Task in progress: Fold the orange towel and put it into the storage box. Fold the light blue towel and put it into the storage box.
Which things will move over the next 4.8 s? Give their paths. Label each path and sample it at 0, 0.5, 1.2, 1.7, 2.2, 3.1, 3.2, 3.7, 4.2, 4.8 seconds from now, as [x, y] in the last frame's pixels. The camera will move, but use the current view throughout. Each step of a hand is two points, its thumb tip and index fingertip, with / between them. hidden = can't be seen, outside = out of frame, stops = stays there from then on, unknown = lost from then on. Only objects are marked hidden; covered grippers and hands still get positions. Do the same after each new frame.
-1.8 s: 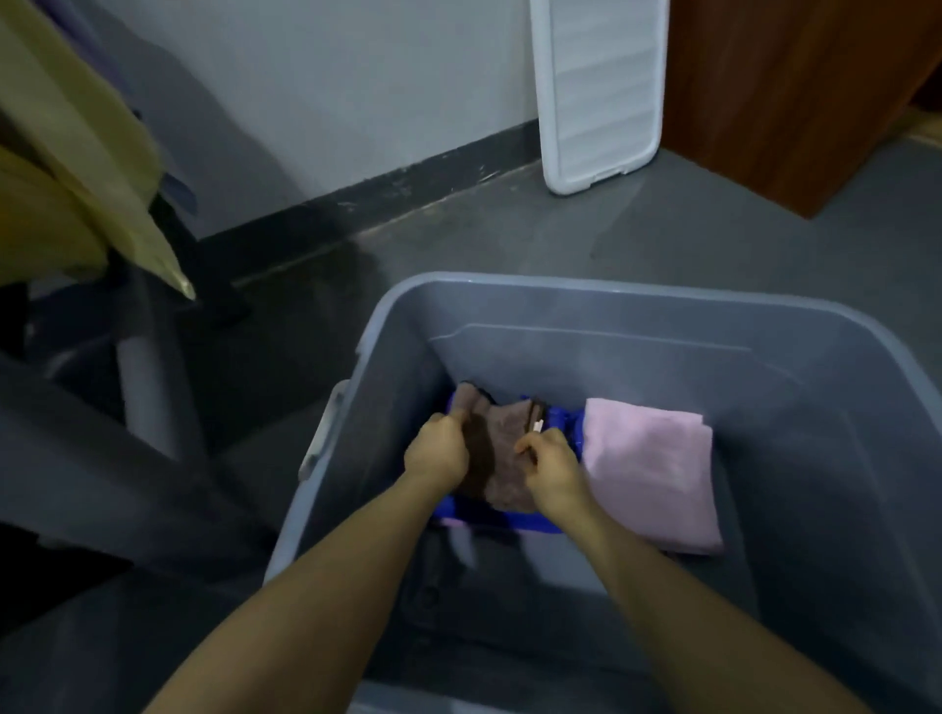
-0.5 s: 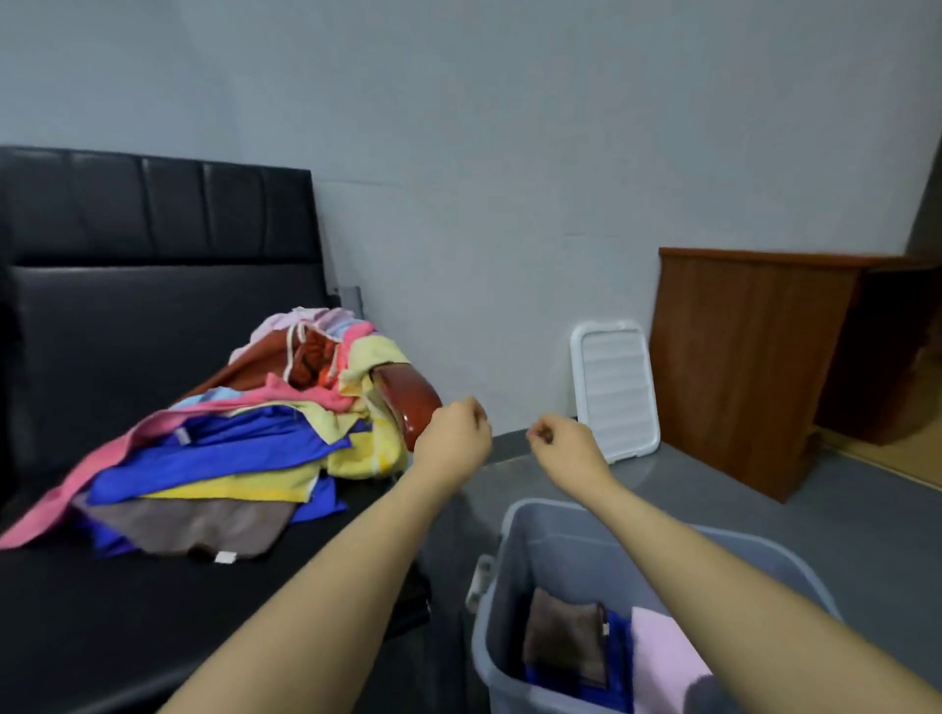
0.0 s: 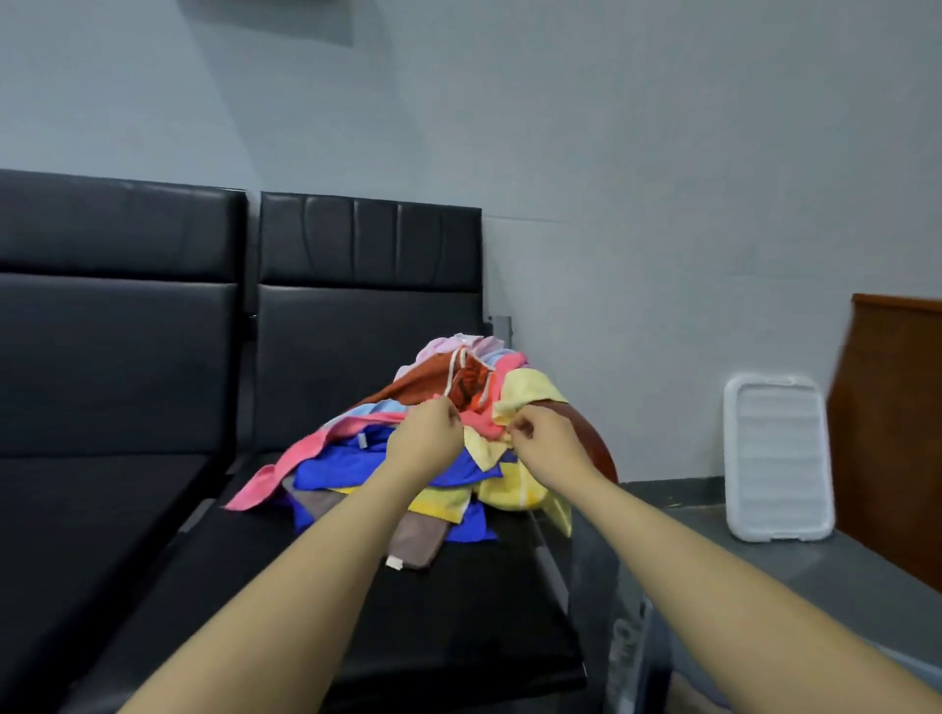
orange towel with white trim: [439, 381] [439, 381] [425, 383] [428, 345] [430, 421] [405, 509] [403, 512] [411, 512] [413, 511] [411, 486]
left hand: [442, 414]/[445, 430] [379, 400]/[387, 409] [412, 398]/[412, 369] [393, 325]/[396, 328] [375, 360]/[373, 371] [360, 500]/[316, 481] [351, 488]/[313, 468] [360, 484]/[355, 478] [378, 462]/[371, 431] [373, 346]/[378, 351]
right hand: [514, 429]/[510, 438] [437, 398]/[436, 393] [438, 379]/[433, 368] [454, 311]/[452, 299] [452, 365]/[459, 388] [432, 486]/[456, 463] [432, 491]/[450, 474] [438, 465]/[454, 434] [438, 447]/[427, 435] [425, 399]/[426, 404]

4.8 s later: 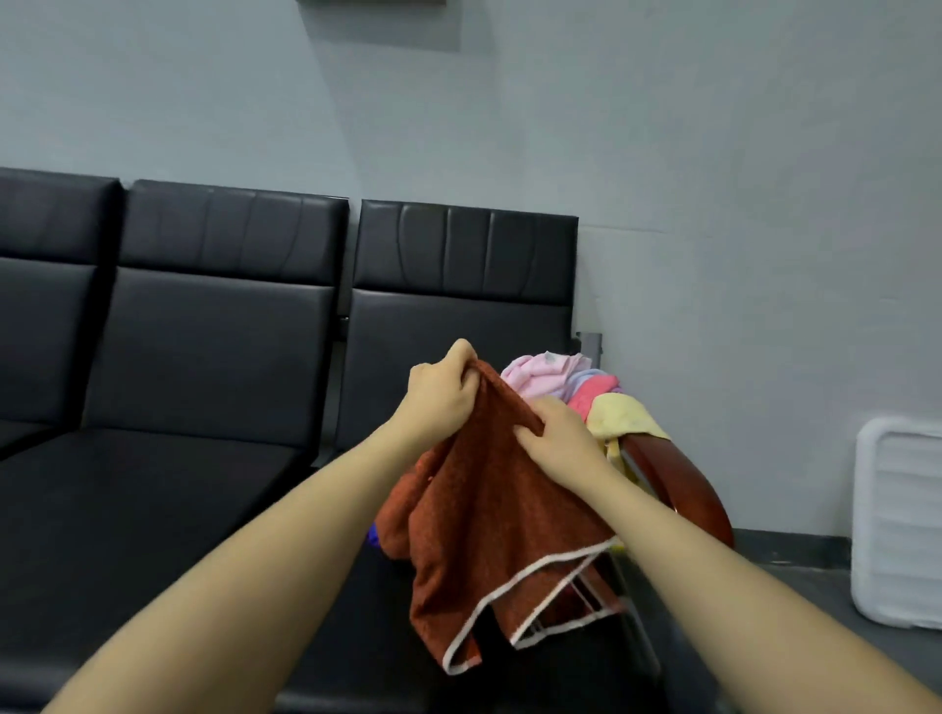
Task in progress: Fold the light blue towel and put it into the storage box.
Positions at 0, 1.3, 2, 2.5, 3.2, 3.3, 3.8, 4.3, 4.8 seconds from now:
orange towel with white trim: [493, 515] [487, 572] [476, 585] [467, 588] [477, 522] [482, 511] [506, 464] [497, 447] [505, 429]
left hand: [467, 364]/[471, 369] [401, 459]/[406, 448] [370, 522]/[327, 520] [353, 529]/[344, 523] [362, 398]/[369, 401] [368, 394]/[380, 392] [382, 316]/[395, 306] [359, 268]/[364, 252] [343, 280]/[370, 242]
right hand: [517, 425]/[517, 430] [556, 490]/[538, 492] [541, 522]/[564, 514] [551, 501]/[552, 500] [591, 374]/[587, 377] [597, 365]/[585, 372] [643, 315]/[631, 320] [679, 268]/[667, 277] [684, 294]/[672, 261]

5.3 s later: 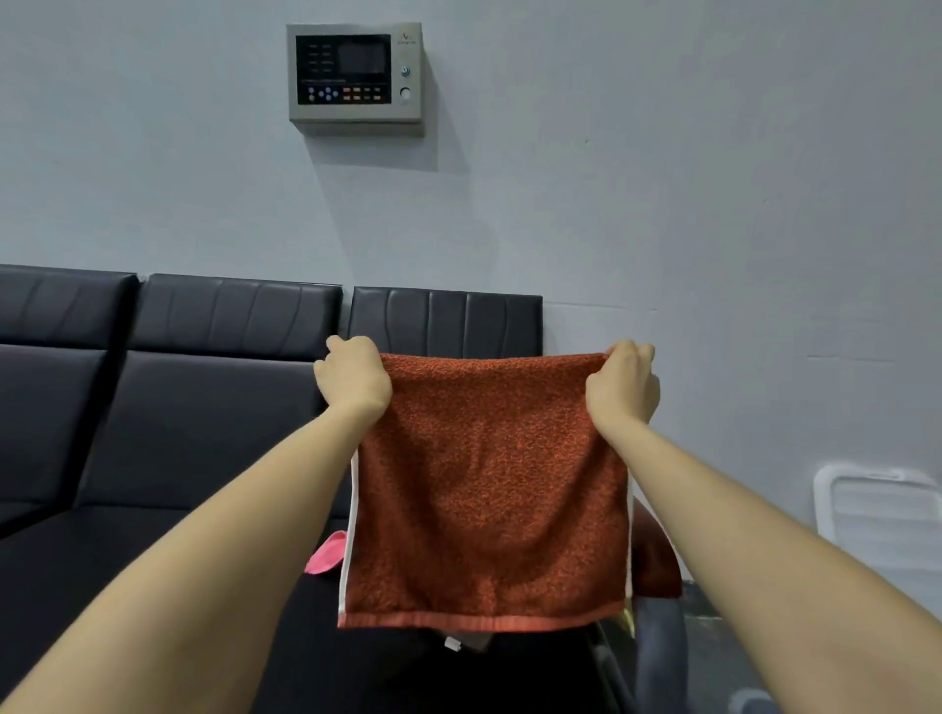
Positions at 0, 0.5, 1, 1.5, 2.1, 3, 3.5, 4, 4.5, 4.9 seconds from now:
orange towel with white trim: [490, 490] [480, 507] [474, 488] [461, 447] [461, 620] [443, 658] [431, 658] [445, 657] [505, 662] [510, 651]
left hand: [357, 367]/[367, 368] [354, 401]/[358, 370] [358, 381]/[359, 366] [344, 388]/[353, 380] [345, 516]/[339, 530] [357, 610]/[316, 598] [337, 634]/[296, 641] [391, 569]/[381, 581] [498, 610]/[507, 603] [480, 610]/[442, 593]
right hand: [618, 373]/[614, 357] [619, 398]/[614, 386] [602, 386]/[584, 387] [583, 398]/[568, 385] [565, 505]/[559, 511] [494, 588]/[493, 563] [442, 653]/[438, 618] [432, 660]/[432, 624] [528, 584]/[539, 642] [548, 630]/[552, 631]

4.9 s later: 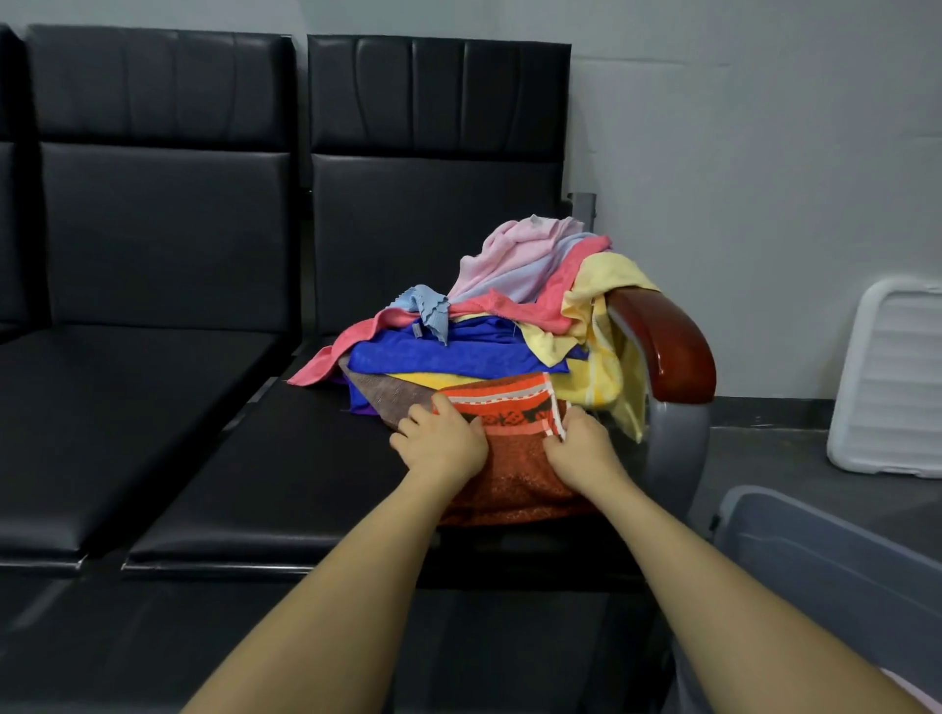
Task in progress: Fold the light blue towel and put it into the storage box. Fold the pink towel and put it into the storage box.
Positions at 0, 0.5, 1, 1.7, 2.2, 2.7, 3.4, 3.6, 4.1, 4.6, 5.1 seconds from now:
orange towel with white trim: [508, 453] [508, 454] [462, 447] [644, 371] [941, 514] [824, 637] [792, 660] [810, 660] [771, 631] stops
left hand: [476, 417]/[435, 401] [484, 431]/[439, 391] [434, 423]/[387, 413] [608, 346]/[554, 312] [879, 476]/[871, 433] [766, 605]/[781, 575] [749, 637]/[752, 612] [761, 617]/[764, 602] [841, 503]/[833, 499] [686, 343]/[677, 353] [454, 298]/[458, 310]
right hand: [551, 435]/[555, 436] [535, 429]/[583, 440] [491, 423]/[520, 423] [705, 361]/[728, 352] outside [857, 665]/[871, 652] [820, 678]/[812, 641] [857, 668]/[842, 651] outside/[917, 544] [801, 375]/[773, 367] [544, 295]/[532, 299]

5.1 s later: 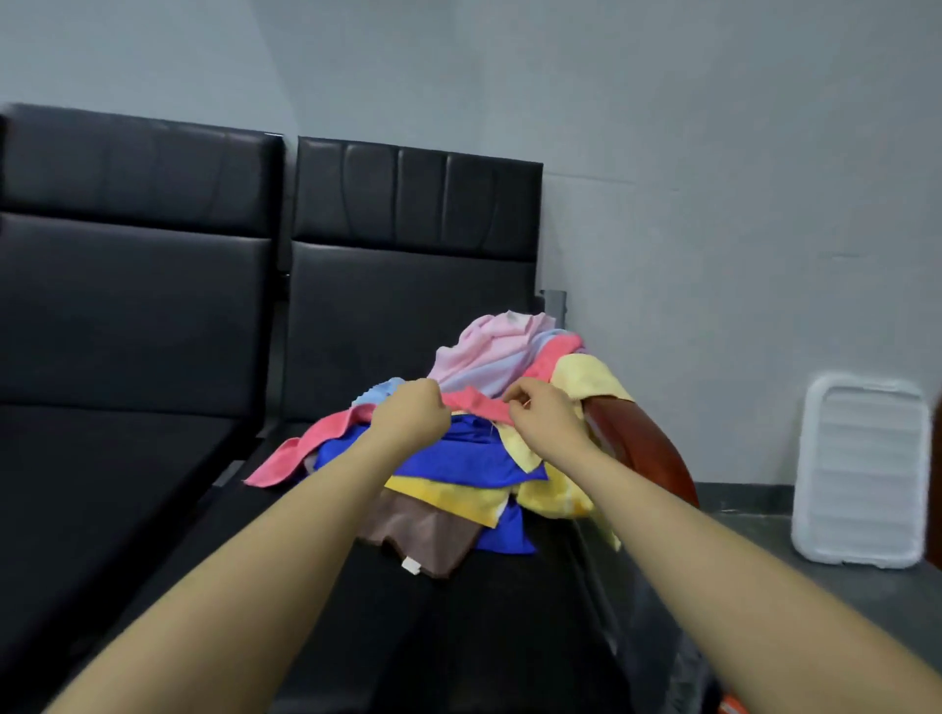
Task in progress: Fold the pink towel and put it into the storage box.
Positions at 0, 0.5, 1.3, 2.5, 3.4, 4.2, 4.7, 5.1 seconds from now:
small light blue towel: [380, 392] [404, 412] [446, 412] [463, 497] [445, 445] [431, 561] [405, 566] [408, 565]
left hand: [428, 407]/[431, 418] [388, 414]/[395, 401] [421, 379]/[418, 389] [416, 412]/[403, 420] [353, 391]/[360, 404] [355, 507]/[346, 518] [345, 554]/[302, 549] [353, 523]/[343, 517]
right hand: [517, 406]/[505, 409] [401, 432]/[411, 412] [482, 375]/[491, 399] [507, 436]/[533, 437] [539, 422]/[545, 432] [506, 522]/[510, 534] [422, 572]/[414, 543] [409, 587]/[407, 543]

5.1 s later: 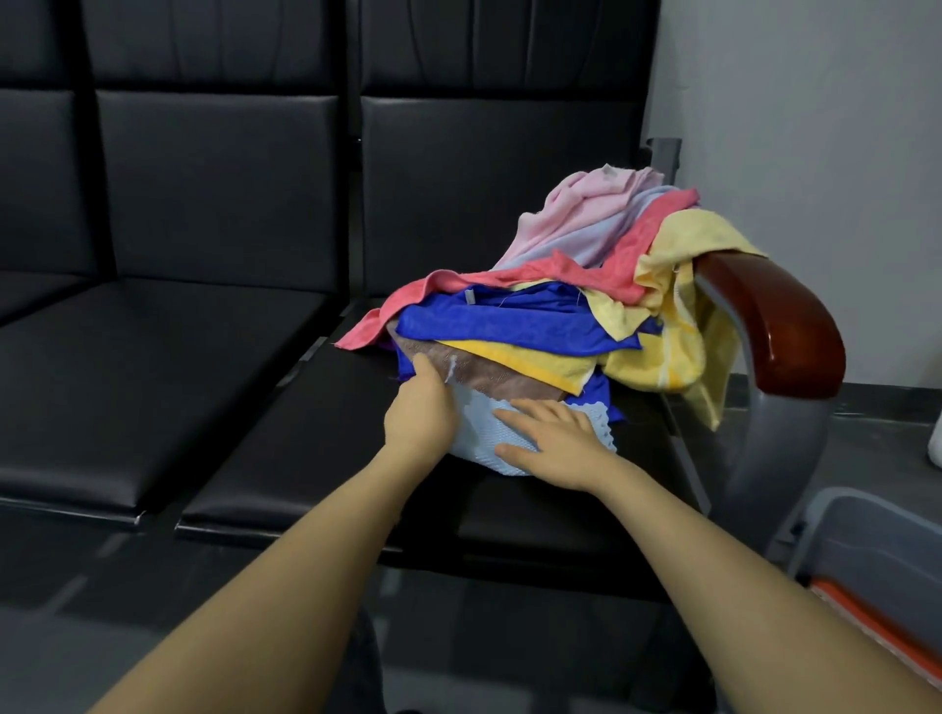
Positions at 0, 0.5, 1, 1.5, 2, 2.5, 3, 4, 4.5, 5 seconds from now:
small light blue towel: [493, 430] [576, 441] [563, 436] [565, 436] [559, 431] [683, 323] outside [886, 668] [907, 686] [907, 686]
left hand: [439, 380]/[429, 374] [584, 369]/[565, 360] [515, 392]/[509, 397] [533, 420]/[494, 405] [520, 409]/[502, 397] [637, 282]/[602, 270] outside [837, 628]/[825, 594] outside [919, 308]/[896, 310]
right hand: [495, 443]/[492, 406] [612, 398]/[609, 427] [591, 407]/[597, 401] [596, 406]/[620, 434] [572, 419]/[598, 419] [724, 307]/[746, 306] outside [922, 702]/[910, 666] outside outside

